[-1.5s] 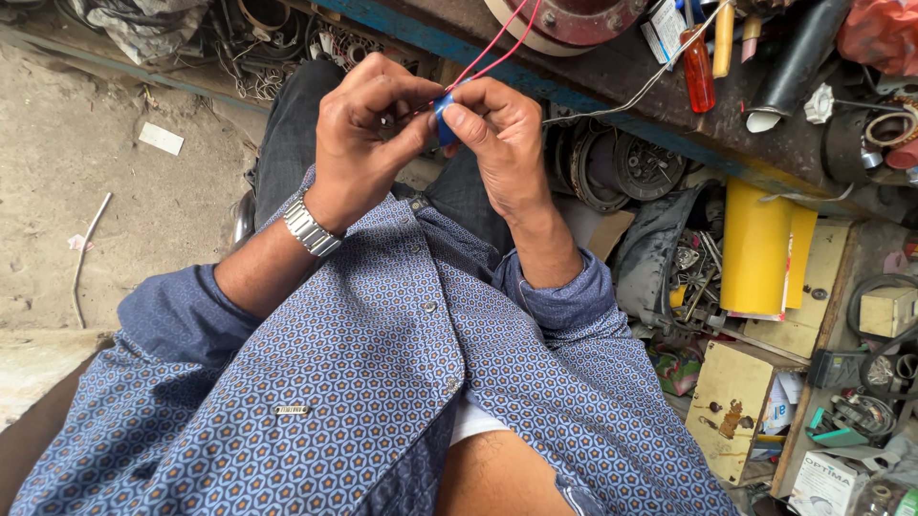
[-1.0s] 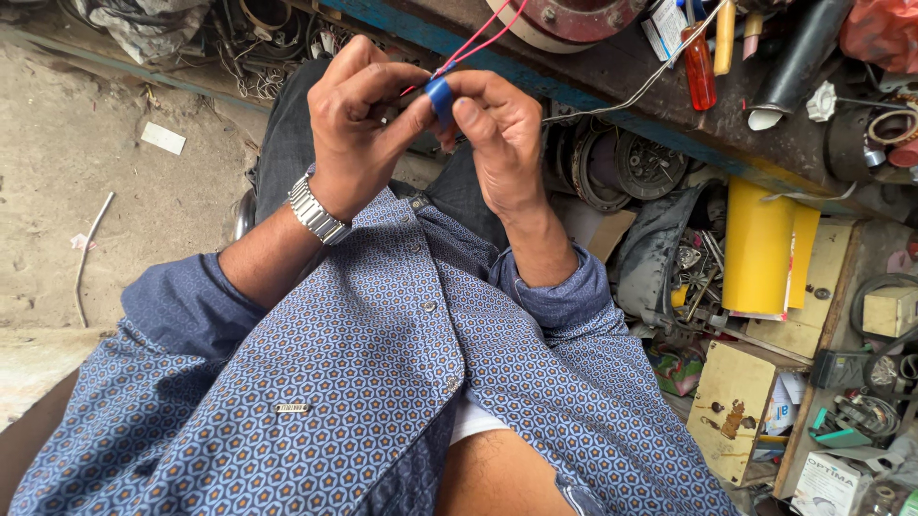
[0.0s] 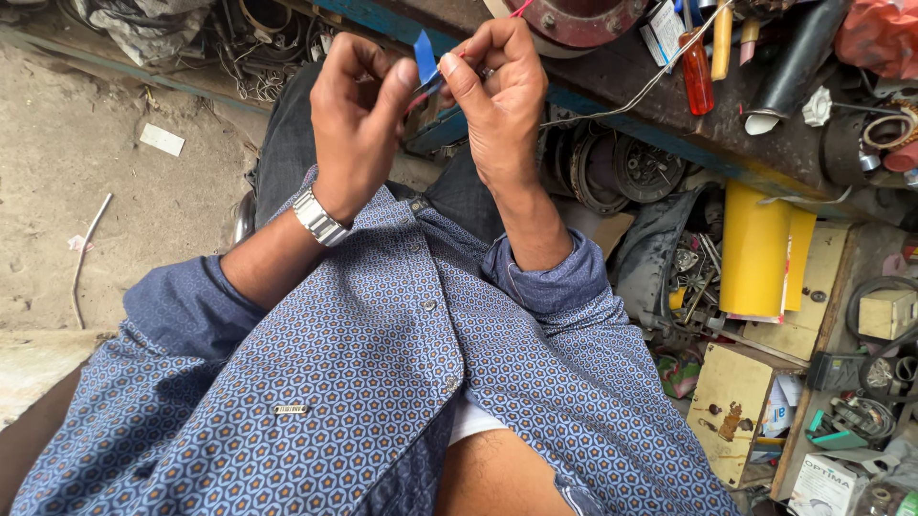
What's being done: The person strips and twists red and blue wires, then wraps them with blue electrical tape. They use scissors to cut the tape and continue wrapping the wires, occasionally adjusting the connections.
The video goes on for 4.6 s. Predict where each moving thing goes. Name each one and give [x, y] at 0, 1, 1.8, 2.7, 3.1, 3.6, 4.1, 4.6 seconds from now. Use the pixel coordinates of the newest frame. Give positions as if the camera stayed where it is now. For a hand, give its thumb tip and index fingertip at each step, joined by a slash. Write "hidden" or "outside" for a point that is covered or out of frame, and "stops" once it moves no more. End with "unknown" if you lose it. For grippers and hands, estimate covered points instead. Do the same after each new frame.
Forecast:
pair of red wires: [436, 83] [429, 60] [431, 46] [442, 47] [433, 55] [448, 32] [427, 28] [451, 46]
strip of blue electrical tape: [426, 62] [431, 91] [411, 20] [419, 60] [433, 80] [428, 47] [404, 15] [430, 54]
left hand: [417, 66]/[395, 74] [409, 64]/[412, 78] [410, 55]/[407, 66] [419, 65]/[412, 52] [415, 64]/[416, 69] [414, 71]/[416, 51] [400, 37]/[397, 50] [421, 53]/[428, 76]
right hand: [448, 57]/[471, 48] [443, 86]/[463, 61] [465, 26]/outside [424, 73]/[422, 71] [436, 92]/[431, 88] [440, 54]/[425, 53] [429, 55]/[433, 18] [436, 55]/[427, 42]

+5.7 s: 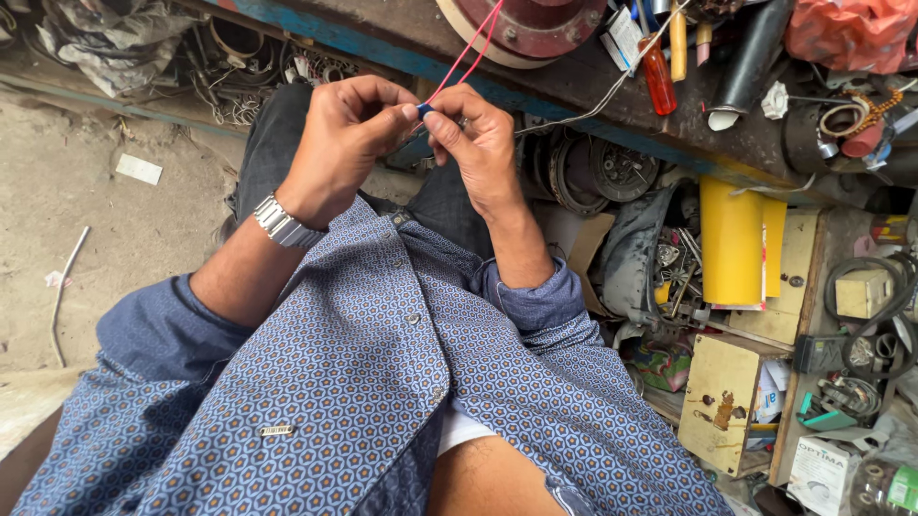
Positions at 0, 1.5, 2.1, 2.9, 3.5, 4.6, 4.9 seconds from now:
pair of red wires: [438, 93] [425, 76] [427, 61] [436, 83] [427, 76] [429, 54] [426, 50]
strip of blue electrical tape: [423, 110] [420, 97] [411, 75] [416, 95] [415, 88] [408, 78] [406, 76]
left hand: [412, 110]/[414, 112] [412, 106]/[410, 108] [410, 103]/[408, 106] [404, 100]/[397, 102] [407, 97]/[407, 97] [407, 92]/[401, 82] [400, 91]/[396, 85]
right hand: [431, 117]/[426, 118] [434, 91]/[420, 87] [457, 69]/[431, 56] [430, 100]/[427, 91] [431, 89]/[423, 93] [412, 68]/[407, 71] [431, 65]/[410, 63]

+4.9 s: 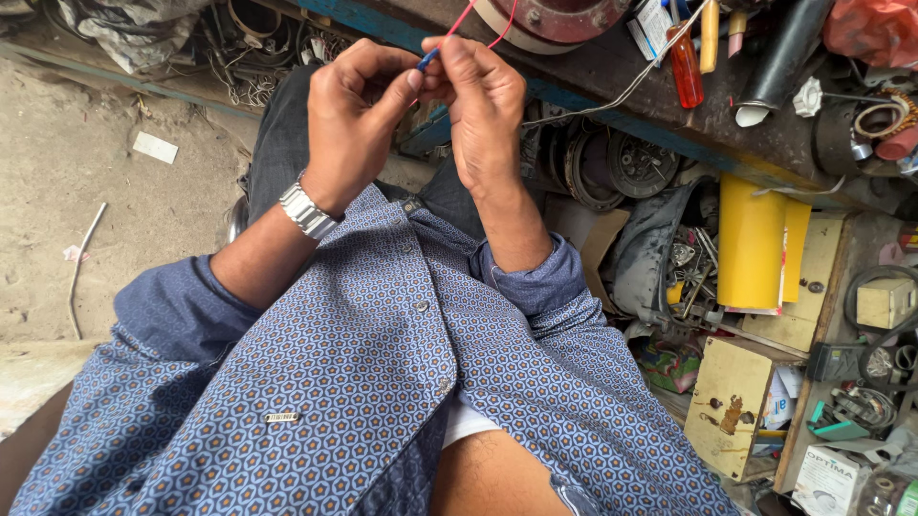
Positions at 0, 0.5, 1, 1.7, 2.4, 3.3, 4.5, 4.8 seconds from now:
pair of red wires: [449, 33] [442, 33] [445, 43] [420, 101] [428, 95] [444, 75] [422, 7] [327, 90]
strip of blue electrical tape: [427, 59] [423, 65] [421, 56] [419, 42] [414, 31] [425, 27] outside outside
left hand: [421, 75]/[417, 68] [407, 69]/[426, 76] [419, 75]/[423, 76] [407, 55]/[413, 71] [409, 41]/[416, 44] [427, 103]/[427, 82] [423, 35]/[444, 84] outside/[270, 10]
right hand: [454, 49]/[432, 46] [440, 48]/[430, 47] [425, 55]/[426, 56] [454, 81]/[467, 52] [498, 77]/[461, 71] [471, 66]/[459, 52] [424, 188]/[418, 143] [520, 167]/[518, 186]

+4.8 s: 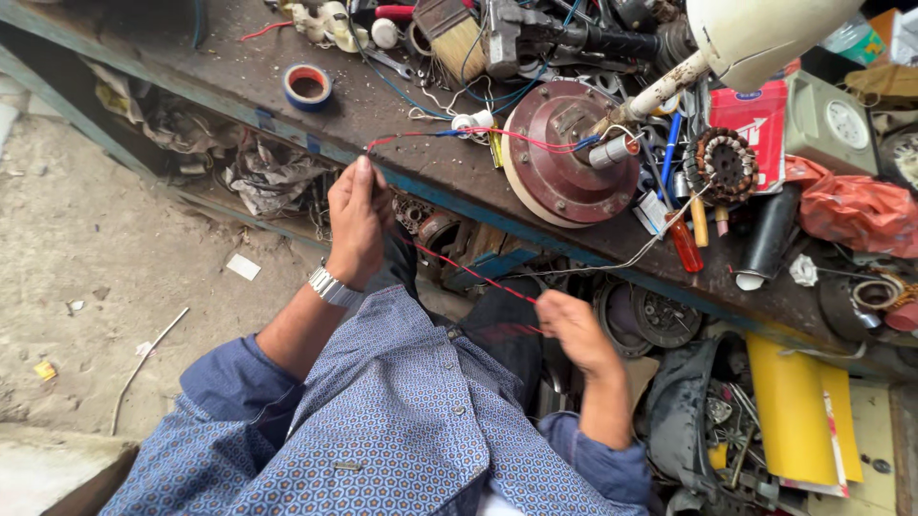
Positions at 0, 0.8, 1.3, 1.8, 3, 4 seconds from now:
pair of red wires: [402, 236] [416, 181] [459, 194] [450, 196] [413, 248] [463, 221]
strip of blue electrical tape: [448, 133] [455, 165] [477, 189] [469, 191] hidden [499, 217]
left hand: [361, 162]/[377, 189] [428, 228]/[417, 246] [478, 256]/[480, 244] [437, 253]/[450, 246] [406, 257]/[408, 254] [447, 290]/[449, 284]
right hand: [543, 302]/[542, 317] [524, 282]/[526, 275] [485, 257]/[483, 234] [475, 246]/[470, 235] [489, 275]/[496, 264] [469, 286]/[470, 260]

